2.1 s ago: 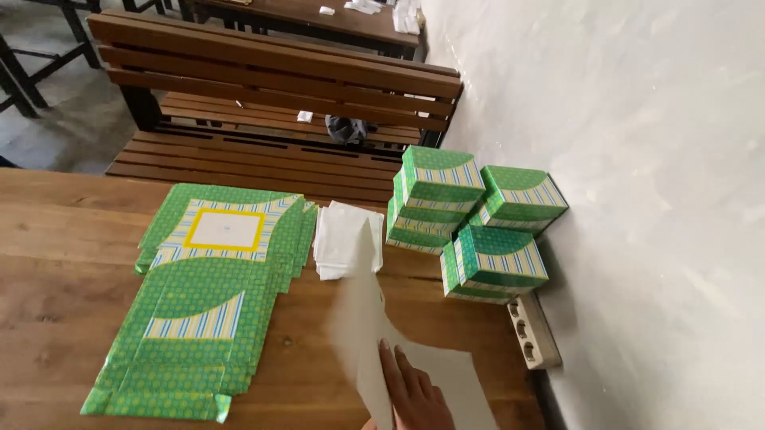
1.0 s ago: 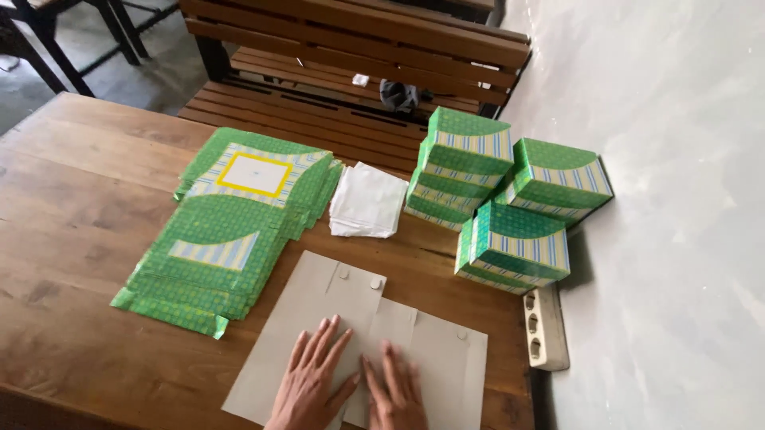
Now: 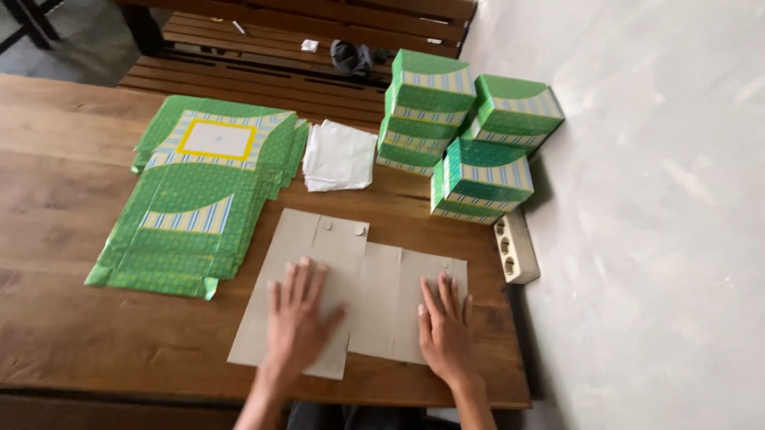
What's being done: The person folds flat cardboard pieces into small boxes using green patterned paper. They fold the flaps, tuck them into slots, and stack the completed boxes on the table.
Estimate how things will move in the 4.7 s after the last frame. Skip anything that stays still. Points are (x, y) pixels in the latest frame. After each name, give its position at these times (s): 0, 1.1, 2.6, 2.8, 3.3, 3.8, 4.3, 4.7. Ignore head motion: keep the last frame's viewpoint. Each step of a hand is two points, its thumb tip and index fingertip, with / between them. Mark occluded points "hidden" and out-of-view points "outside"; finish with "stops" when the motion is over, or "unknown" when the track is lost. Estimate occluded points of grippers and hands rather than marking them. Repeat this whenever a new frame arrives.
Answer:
left hand: (346, 308)/(326, 265) (343, 309)/(321, 268) (440, 338)/(442, 295) (438, 337)/(445, 300) (440, 343)/(449, 280) (439, 344)/(449, 278) (437, 342)/(448, 277) (434, 339)/(445, 271)
right hand: (421, 308)/(422, 279) (453, 334)/(474, 304) (450, 345)/(450, 307) (446, 344)/(446, 307) (445, 341)/(444, 307) (439, 358)/(448, 322) (435, 345)/(449, 309) (435, 310)/(448, 277)

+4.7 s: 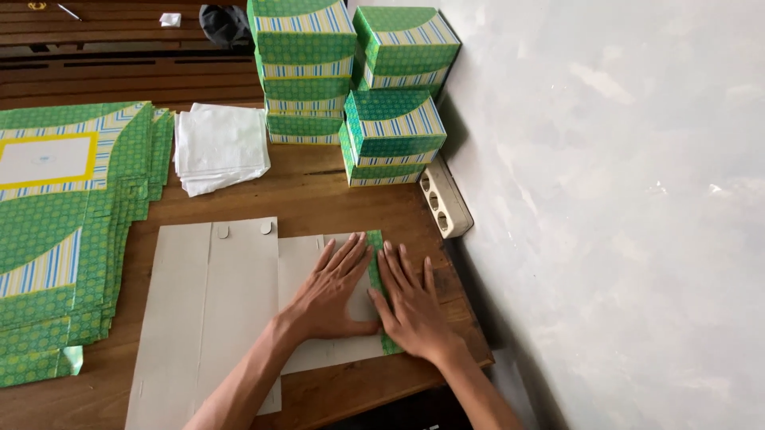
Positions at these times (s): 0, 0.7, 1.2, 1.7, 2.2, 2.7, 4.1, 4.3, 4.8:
flat green patterned cardboard box blank: (273, 311) (272, 309) (272, 309) (270, 310) (272, 309) (272, 315) (282, 348) (243, 311) (269, 320)
left hand: (380, 322)/(373, 245) (388, 333)/(373, 250) (383, 330)/(375, 251) (382, 329)/(371, 250) (382, 328)/(372, 249) (383, 338)/(372, 242) (50, 420)/(60, 378) outside (129, 250)/(94, 224)
right hand: (370, 293)/(378, 250) (390, 365)/(393, 316) (374, 301)/(383, 258) (379, 331)/(381, 287) (379, 310)/(381, 271) (384, 316)/(381, 279) (429, 305)/(429, 292) (429, 292)/(460, 320) (391, 291)/(407, 318)

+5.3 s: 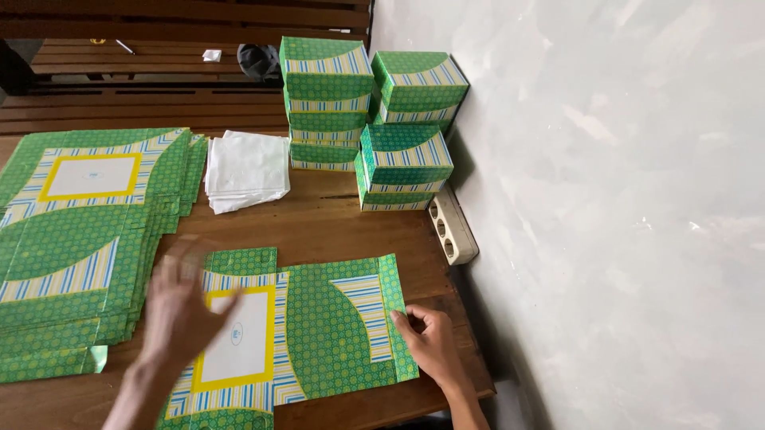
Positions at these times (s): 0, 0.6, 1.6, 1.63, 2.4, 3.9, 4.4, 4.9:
left hand: (242, 292)/(211, 246) (382, 335)/(376, 283) (381, 348)/(378, 294) (380, 349)/(377, 293) (389, 355)/(376, 297) (367, 325)/(349, 257) unknown
right hand: (391, 315)/(404, 339) (404, 312)/(390, 312) (378, 333)/(378, 296) (377, 327)/(378, 291) (390, 379)/(390, 336) (387, 333)/(357, 294) (399, 339)/(389, 312) (415, 325)/(416, 310)

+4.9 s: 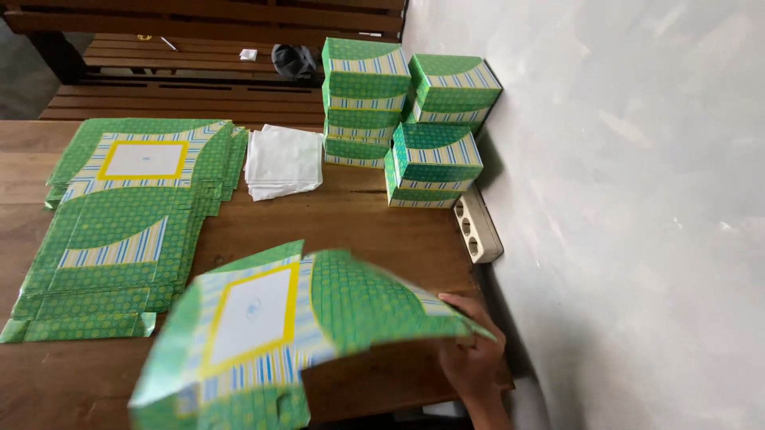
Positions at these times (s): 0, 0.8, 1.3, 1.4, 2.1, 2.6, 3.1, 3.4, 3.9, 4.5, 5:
flat green patterned cardboard box blank: (305, 317) (327, 300) (319, 297) (319, 301) (323, 254) (320, 260) (322, 267) stops
right hand: (442, 315)/(442, 301) (374, 392)/(399, 376) (392, 393)/(411, 398) (394, 392)/(408, 396) (379, 354)/(402, 380) (377, 355)/(372, 348) (373, 361)/(373, 355) (371, 353)/(382, 317) (369, 355)/(376, 318) (366, 338)/(379, 321) (371, 360)/(379, 321)

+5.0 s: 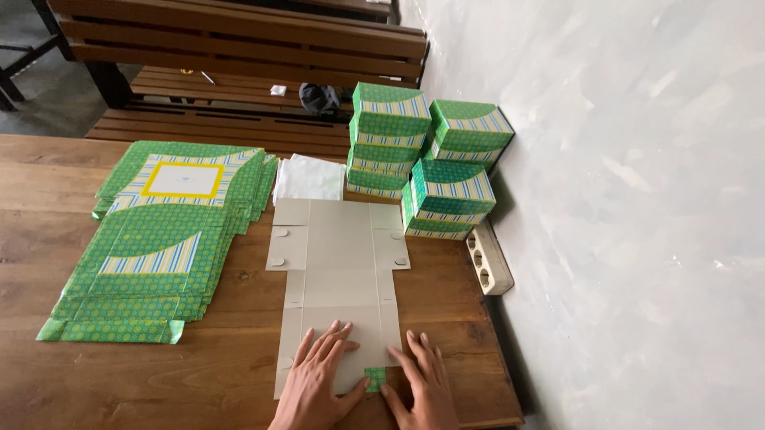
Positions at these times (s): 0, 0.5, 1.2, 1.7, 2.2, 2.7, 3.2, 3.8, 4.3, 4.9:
left hand: (368, 379)/(358, 346) (365, 377)/(359, 347) (316, 371)/(315, 354) (302, 415)/(280, 382) (311, 378)/(309, 368) (310, 391)/(316, 331) (308, 379)/(319, 339) (310, 403)/(319, 338) (308, 373)/(318, 343) (307, 399)/(318, 358)
right hand: (382, 383)/(391, 344) (379, 359)/(382, 336) (352, 378)/(344, 342) (334, 382)/(337, 342) (320, 385)/(341, 341) (320, 385)/(343, 341) (320, 386)/(343, 342) (321, 387)/(343, 342) (321, 386)/(343, 342) (364, 385)/(354, 360)

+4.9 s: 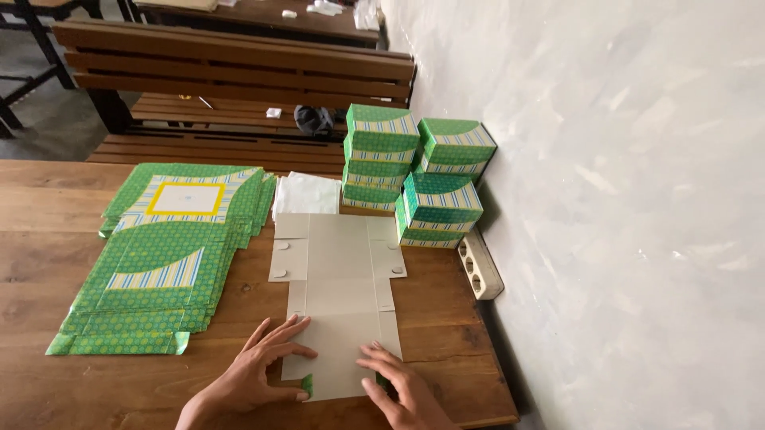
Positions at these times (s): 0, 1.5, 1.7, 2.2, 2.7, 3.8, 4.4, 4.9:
flat green patterned cardboard box blank: (341, 295) (341, 294) (341, 294) (340, 294) (344, 312) stops
left hand: (308, 401)/(317, 362) (305, 379)/(299, 368) (311, 381)/(310, 365) (353, 411)/(350, 360) (364, 418)/(371, 387) outside/(369, 387) outside/(370, 389) outside/(368, 386)
right hand: (362, 382)/(352, 362) (387, 369)/(399, 367) (381, 374)/(390, 366) (372, 377)/(371, 361) (384, 396)/(379, 388) (386, 385)/(383, 352) (383, 364)/(388, 342) (385, 378)/(383, 350)

